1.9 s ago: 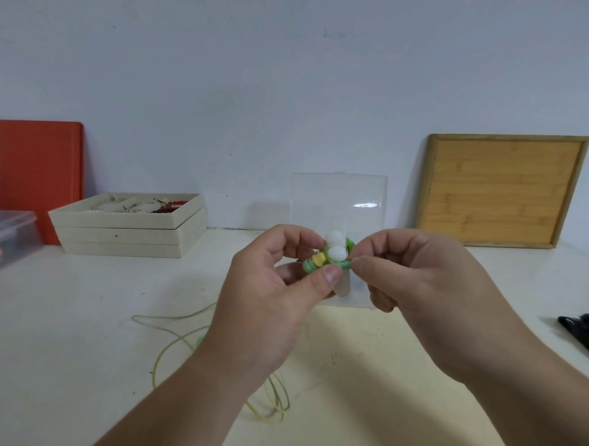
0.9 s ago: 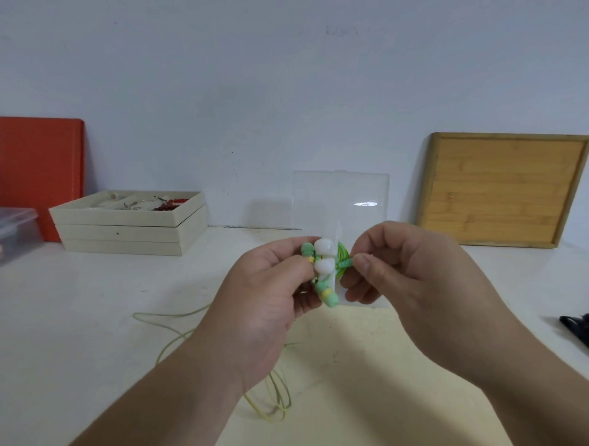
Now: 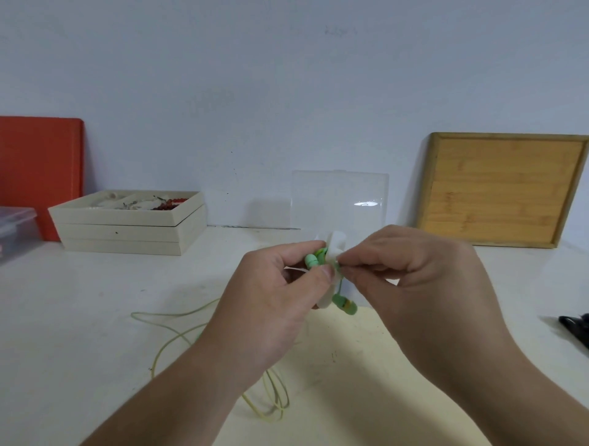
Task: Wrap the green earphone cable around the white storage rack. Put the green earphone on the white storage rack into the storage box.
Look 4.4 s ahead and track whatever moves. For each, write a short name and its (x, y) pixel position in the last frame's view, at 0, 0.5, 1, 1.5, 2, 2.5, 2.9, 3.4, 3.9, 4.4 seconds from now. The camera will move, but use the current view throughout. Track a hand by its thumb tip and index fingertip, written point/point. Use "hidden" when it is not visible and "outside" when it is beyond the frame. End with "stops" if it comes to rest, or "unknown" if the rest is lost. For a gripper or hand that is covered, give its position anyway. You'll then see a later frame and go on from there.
white cable rack with green earphones: (329, 265) (339, 272) (334, 279) (333, 288) (328, 298) (325, 269) (351, 263) (349, 258) (343, 257) (343, 257)
yellow earphone cable: (186, 340) (186, 340) (186, 340) (186, 340) (186, 340) (186, 340) (186, 340) (186, 340) (186, 340) (265, 344)
left hand: (333, 266)/(341, 240) (321, 261)/(346, 247) (317, 275)/(326, 259) (328, 291)/(326, 267) (326, 297)/(326, 289) (314, 255)/(324, 253) (365, 248)/(341, 237) (344, 248)/(334, 249) (261, 298)/(268, 290) (268, 289)/(268, 278)
right hand: (340, 264)/(330, 265) (342, 275)/(343, 257) (339, 273)/(324, 250) (337, 282)/(318, 268) (338, 301)/(307, 296) (394, 268)/(386, 243) (387, 274)/(376, 251) (383, 274)/(373, 251) (305, 333)/(286, 316) (323, 329)/(328, 335)

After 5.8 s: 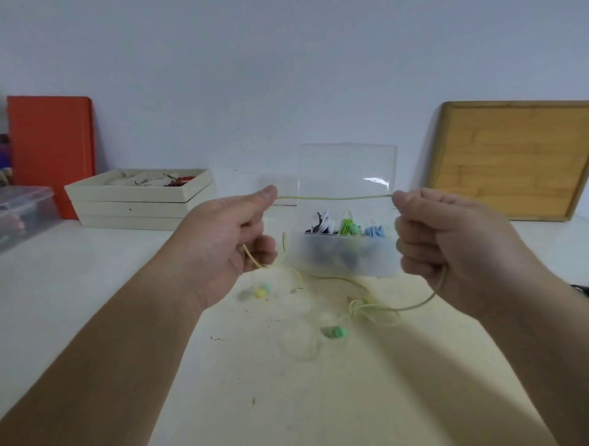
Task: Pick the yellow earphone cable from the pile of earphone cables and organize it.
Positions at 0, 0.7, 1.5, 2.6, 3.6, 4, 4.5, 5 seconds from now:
yellow earphone cable: (345, 280) (321, 320) (332, 259) (366, 258) (359, 261) (350, 272) (356, 191) (371, 293)
left hand: (283, 192)/(254, 216) (291, 239)/(251, 240) (305, 228)/(313, 205) (366, 285)/(354, 266) (216, 243)/(216, 232) (357, 202)/(351, 200) (273, 192)/(276, 217) (326, 232)/(320, 259)
right hand: (390, 199)/(426, 219) (388, 290)/(359, 290) (361, 225)/(388, 249) (432, 163)/(453, 215) (467, 151)/(483, 189) (386, 215)/(374, 240) (503, 179)/(503, 185) (428, 255)/(407, 251)

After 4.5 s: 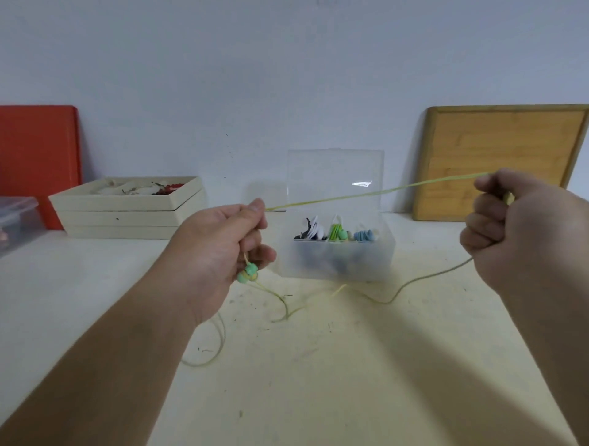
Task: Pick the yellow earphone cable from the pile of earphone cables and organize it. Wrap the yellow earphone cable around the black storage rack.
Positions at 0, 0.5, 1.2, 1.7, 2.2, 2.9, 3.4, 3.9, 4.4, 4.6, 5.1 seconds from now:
yellow earphone cable: (341, 198) (357, 300) (461, 315) (501, 335) (361, 328) (385, 332) (374, 313) (385, 314) (390, 300) (405, 294) (423, 302)
black cable rack: (568, 295) (568, 295) (568, 295) (578, 299) (270, 262) (277, 250) (289, 245) (326, 249) (337, 257) (335, 259) (299, 264)
left hand: (259, 200)/(261, 225) (312, 239)/(306, 267) (341, 278)/(355, 262) (317, 261)/(328, 255) (308, 226)/(328, 255) (284, 244)/(307, 252) (310, 255)/(328, 235) (344, 259)/(343, 240) (355, 269)/(356, 247) (338, 268)/(358, 253) (294, 267)/(319, 262)
right hand: (485, 182)/(485, 189) (415, 259)/(395, 255) (458, 253)/(466, 262) (573, 288)/outside (300, 277)/(286, 257) (347, 293)/(341, 301) (346, 277)/(336, 281) (365, 258)/(355, 260) (373, 232)/(375, 232) (414, 205)/(412, 209) (464, 195)/(464, 224)

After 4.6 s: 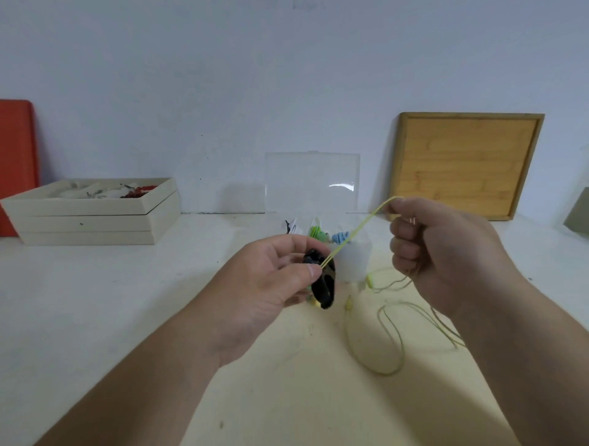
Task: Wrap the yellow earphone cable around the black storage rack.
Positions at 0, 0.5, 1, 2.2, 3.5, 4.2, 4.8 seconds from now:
yellow earphone cable: (382, 294) (399, 301) (403, 301) (403, 309) (385, 327) (387, 302) (365, 349)
black cable rack: (320, 278) (281, 276) (298, 269) (327, 266) (306, 240) (341, 269) (299, 236)
left hand: (318, 272)/(337, 256) (274, 272)/(299, 265) (287, 266)/(310, 251) (310, 272)/(333, 248) (292, 255)/(306, 227) (324, 284)/(337, 255) (289, 246)/(296, 222)
right hand: (389, 208)/(388, 212) (434, 198)/(435, 225) (458, 243)/(443, 218) (356, 235)/(356, 248) (316, 270)/(320, 302) (351, 218)/(354, 246) (309, 274)/(305, 306)

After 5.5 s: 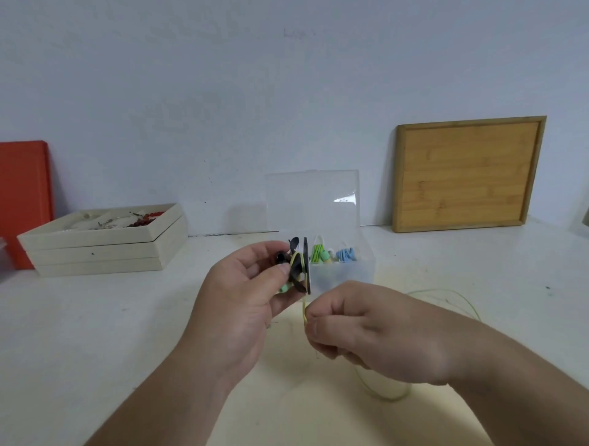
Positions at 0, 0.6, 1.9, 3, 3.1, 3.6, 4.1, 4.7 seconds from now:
yellow earphone cable: (377, 386) (382, 328) (374, 327) (299, 283) (298, 283) (341, 309) (365, 322) (342, 300)
black cable rack: (297, 266) (332, 295) (325, 291) (295, 260) (290, 260) (299, 273) (331, 298) (333, 289)
left hand: (285, 270)/(291, 252) (322, 299)/(334, 272) (318, 292)/(329, 267) (283, 263)/(284, 243) (279, 263)/(280, 242) (294, 279)/(303, 257) (326, 300)/(337, 275) (319, 299)/(332, 268)
right hand: (310, 331)/(335, 358) (352, 242)/(358, 272) (341, 245)/(348, 271) (297, 310)/(296, 339) (291, 317)/(294, 340) (316, 286)/(322, 310) (336, 256)/(354, 262) (332, 263)/(354, 297)

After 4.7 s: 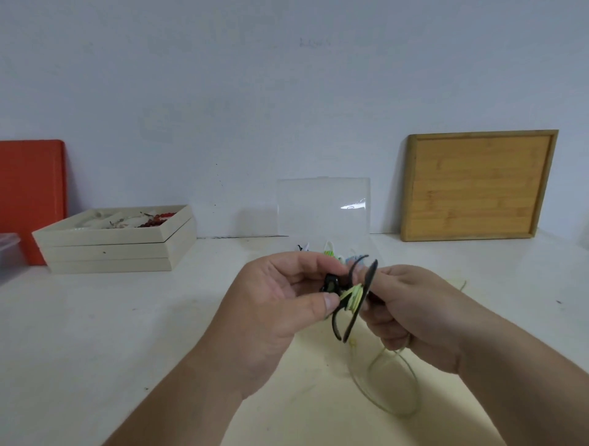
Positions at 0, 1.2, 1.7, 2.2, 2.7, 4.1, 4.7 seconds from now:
yellow earphone cable: (357, 308) (360, 325) (356, 306) (319, 294) (344, 316) (347, 290) (319, 287)
black cable rack: (350, 297) (325, 292) (351, 294) (313, 270) (309, 266) (344, 283) (311, 275)
left hand: (335, 306)/(350, 275) (311, 296)/(337, 277) (338, 301)/(349, 273) (303, 274)/(309, 253) (297, 272)/(311, 249) (341, 291)/(341, 265) (302, 279)/(312, 259)
right hand: (345, 271)/(369, 305) (354, 272)/(355, 301) (359, 266)/(367, 294) (322, 329)/(314, 342) (334, 289)/(340, 313) (339, 282)/(346, 319) (330, 291)/(343, 319)

